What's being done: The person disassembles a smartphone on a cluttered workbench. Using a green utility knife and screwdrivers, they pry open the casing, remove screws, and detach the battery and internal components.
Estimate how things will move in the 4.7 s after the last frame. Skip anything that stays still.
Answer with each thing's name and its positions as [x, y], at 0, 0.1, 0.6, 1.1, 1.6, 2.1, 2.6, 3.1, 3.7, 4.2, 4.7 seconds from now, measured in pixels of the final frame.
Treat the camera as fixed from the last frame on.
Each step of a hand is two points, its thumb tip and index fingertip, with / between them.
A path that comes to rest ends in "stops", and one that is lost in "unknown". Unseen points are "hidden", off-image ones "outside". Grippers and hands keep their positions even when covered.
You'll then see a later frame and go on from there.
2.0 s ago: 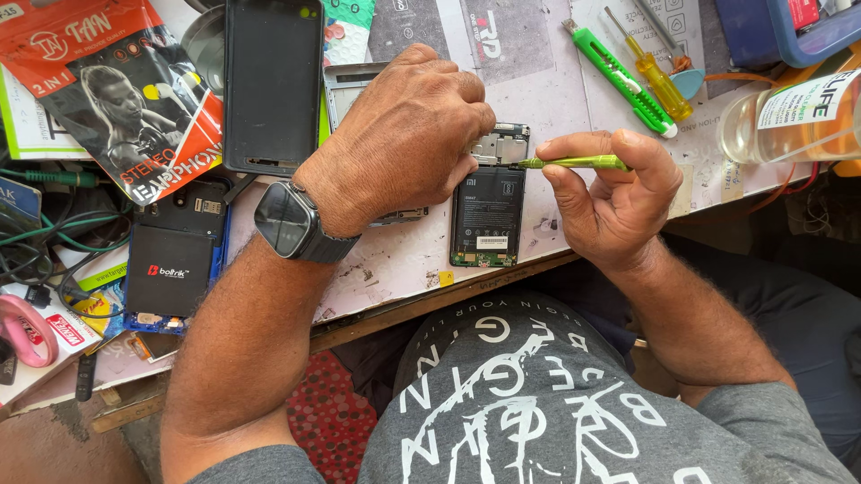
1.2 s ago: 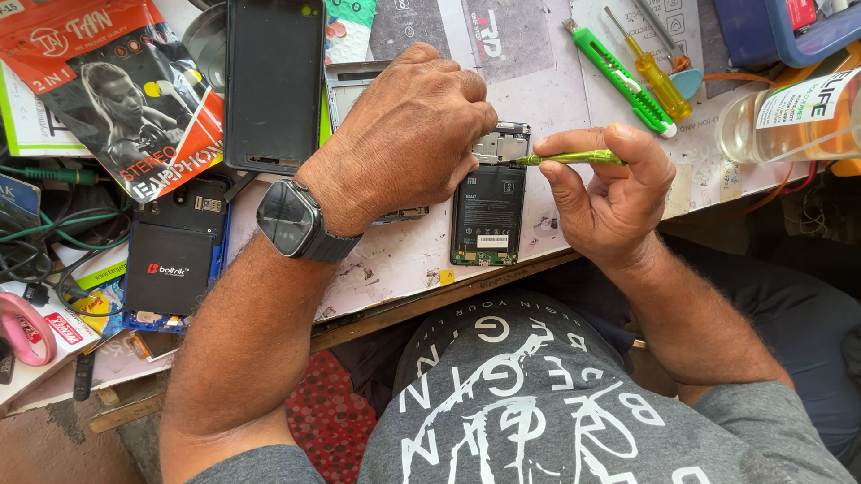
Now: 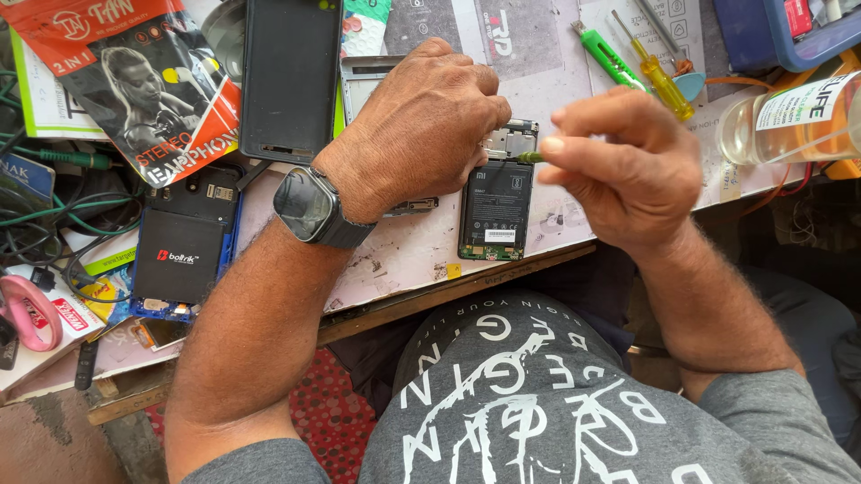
yellow-green precision screwdriver: [535, 157] [536, 156] [540, 158] [540, 154] [548, 158] [539, 164] [533, 163] [546, 160] [553, 154] [554, 153] [543, 159]
left hand: [480, 145]/[495, 120] [480, 145]/[496, 120] [481, 148]/[491, 127] [481, 146]/[490, 127] [477, 146]/[490, 128] [477, 154]/[487, 127] stops
right hand: [536, 170]/[549, 137] [543, 164]/[553, 133] [545, 166]/[559, 140] [551, 161]/[559, 136] [551, 164]/[564, 136] [536, 186]/[557, 150] [534, 182]/[547, 154] [545, 180]/[567, 147] [551, 164]/[576, 129] [554, 160]/[574, 127] [548, 170]/[563, 139]

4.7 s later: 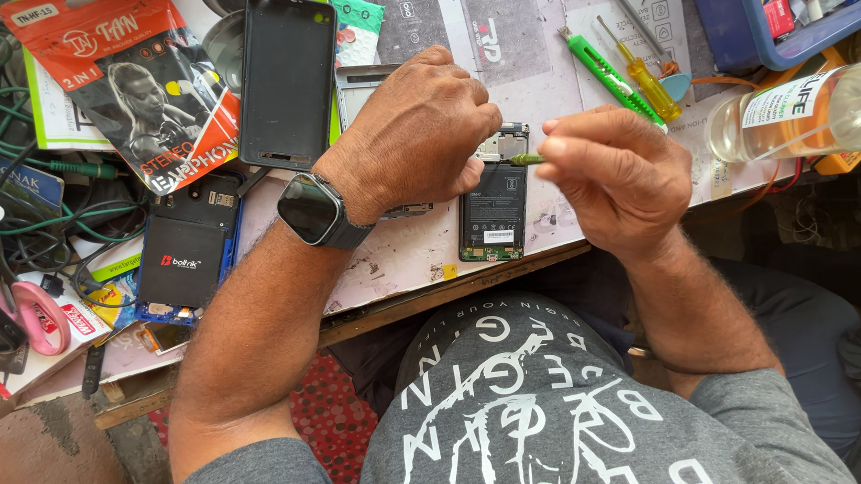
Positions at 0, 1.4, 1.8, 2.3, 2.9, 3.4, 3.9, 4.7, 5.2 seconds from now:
yellow-green precision screwdriver: [529, 160] [565, 140] [578, 131] [644, 121] [576, 167] [558, 197] [560, 191] [567, 193] [621, 157]
silver metal motherboard cover plate: [503, 144] [503, 144] [503, 144] [503, 144] [503, 144] [503, 144] [508, 135] [509, 135] [511, 118]
left hand: [467, 165]/[477, 130] [476, 162]/[489, 124] [509, 171]/[503, 147] [397, 135]/[403, 140] [484, 155]/[503, 118] [483, 160]/[499, 111] [492, 169]/[500, 114] [494, 158]/[495, 113] [494, 148]/[504, 94]
right hand: [534, 171]/[547, 140] [589, 143]/[614, 107] [604, 133]/[642, 88] [679, 116]/[735, 78] [604, 182]/[639, 153] [563, 219]/[614, 208] [556, 216]/[602, 215] [567, 215]/[613, 211] [627, 180]/[671, 192]

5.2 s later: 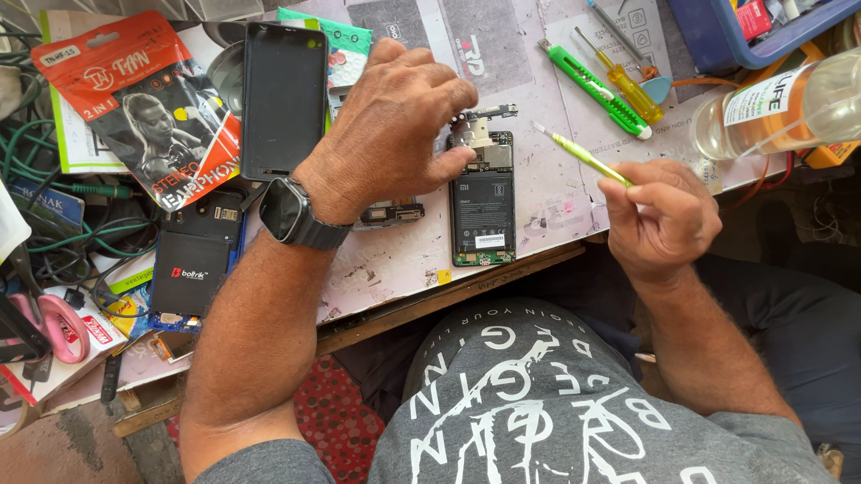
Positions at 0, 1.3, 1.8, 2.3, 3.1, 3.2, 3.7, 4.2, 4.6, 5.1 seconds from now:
yellow-green precision screwdriver: [587, 157] [583, 134] [567, 122] stops
silver metal motherboard cover plate: [479, 126] [474, 147] [474, 147] [474, 147] [489, 147] [494, 136] [503, 140] [496, 138] [481, 105] [406, 102]
left hand: [466, 155]/[470, 104] [458, 171]/[478, 108] [456, 167]/[478, 108] [457, 167]/[479, 107] [478, 173]/[493, 106] [483, 161]/[489, 112] [474, 143]/[497, 104] [470, 127]/[490, 104] [467, 83]/[434, 7] [392, 5]/outside
right hand: [596, 179]/[639, 188] [587, 157]/[598, 151] [585, 156]/[596, 152] [587, 157]/[597, 153] [518, 144]/[523, 137] [524, 133]/[538, 124] [541, 126]/[542, 109] [538, 119]/[528, 107] [509, 106]/[512, 90] [424, 93]/[428, 89]

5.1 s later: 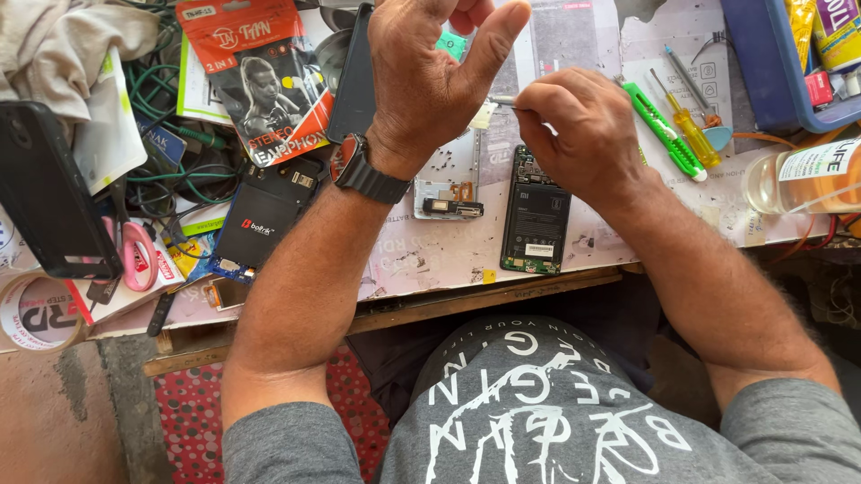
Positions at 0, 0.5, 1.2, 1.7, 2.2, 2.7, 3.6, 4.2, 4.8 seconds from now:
left hand: [525, 17]/outside [534, 24]/outside [527, 205]/[574, 125] [502, 224]/[579, 83] [514, 217]/[547, 118] [522, 206]/[536, 136] stops
right hand: [515, 103]/[523, 99] [500, 90]/[490, 93] [610, 192]/[635, 170] [558, 197]/[573, 183] [564, 192]/[575, 186] stops

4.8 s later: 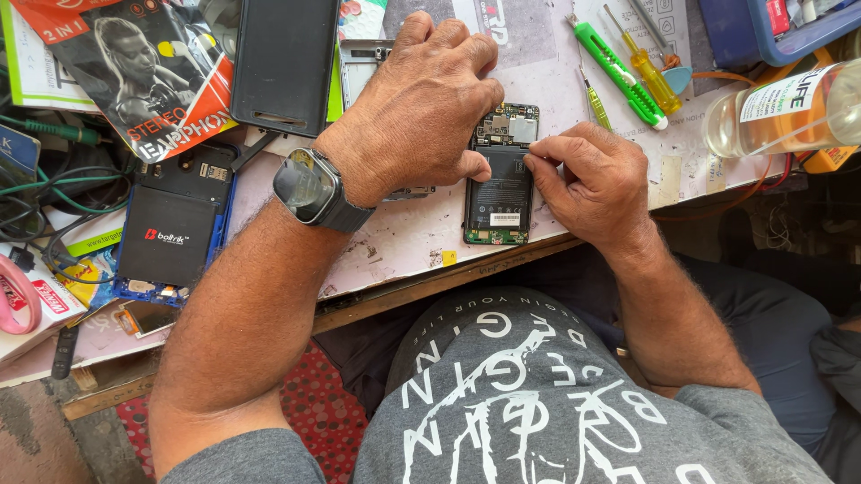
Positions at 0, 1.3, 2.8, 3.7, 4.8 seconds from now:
green utility knife: [620, 74] [620, 74] [620, 74] [620, 74] [630, 48]
right hand: [529, 157]/[537, 151] [529, 155]/[537, 149] [525, 152]/[535, 145] [584, 128]/[602, 115] [622, 83]/[636, 57]

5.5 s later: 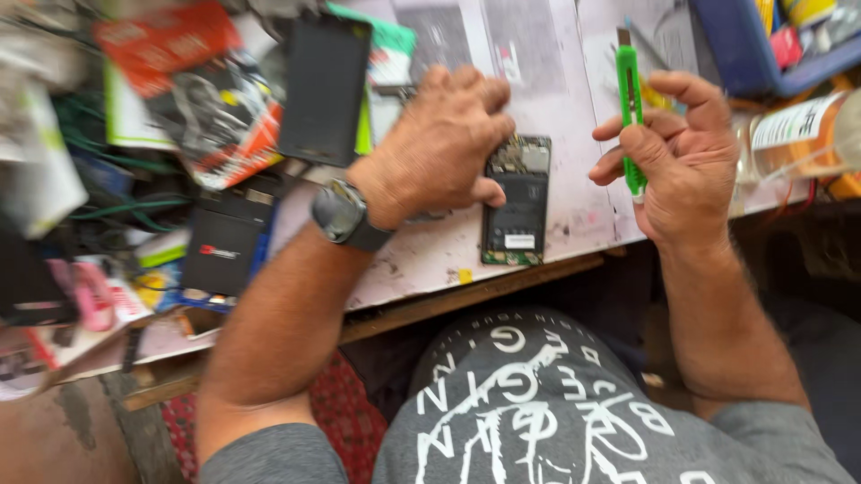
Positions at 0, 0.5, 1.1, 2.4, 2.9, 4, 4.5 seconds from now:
green utility knife: [631, 118] [650, 143] [617, 119] [609, 140] [612, 136] [618, 140] [620, 141]
left hand: [498, 205]/[499, 134] [496, 195]/[498, 105] [495, 195]/[498, 110] [495, 199]/[503, 118] [495, 195]/[511, 114] [491, 193]/[512, 140] [490, 193]/[511, 141]
right hand: [637, 133]/[648, 103] [647, 170]/[622, 147] [618, 151]/[609, 133] [606, 156]/[605, 147] [613, 146]/[611, 139] [618, 146]/[613, 149] [623, 145]/[617, 149]

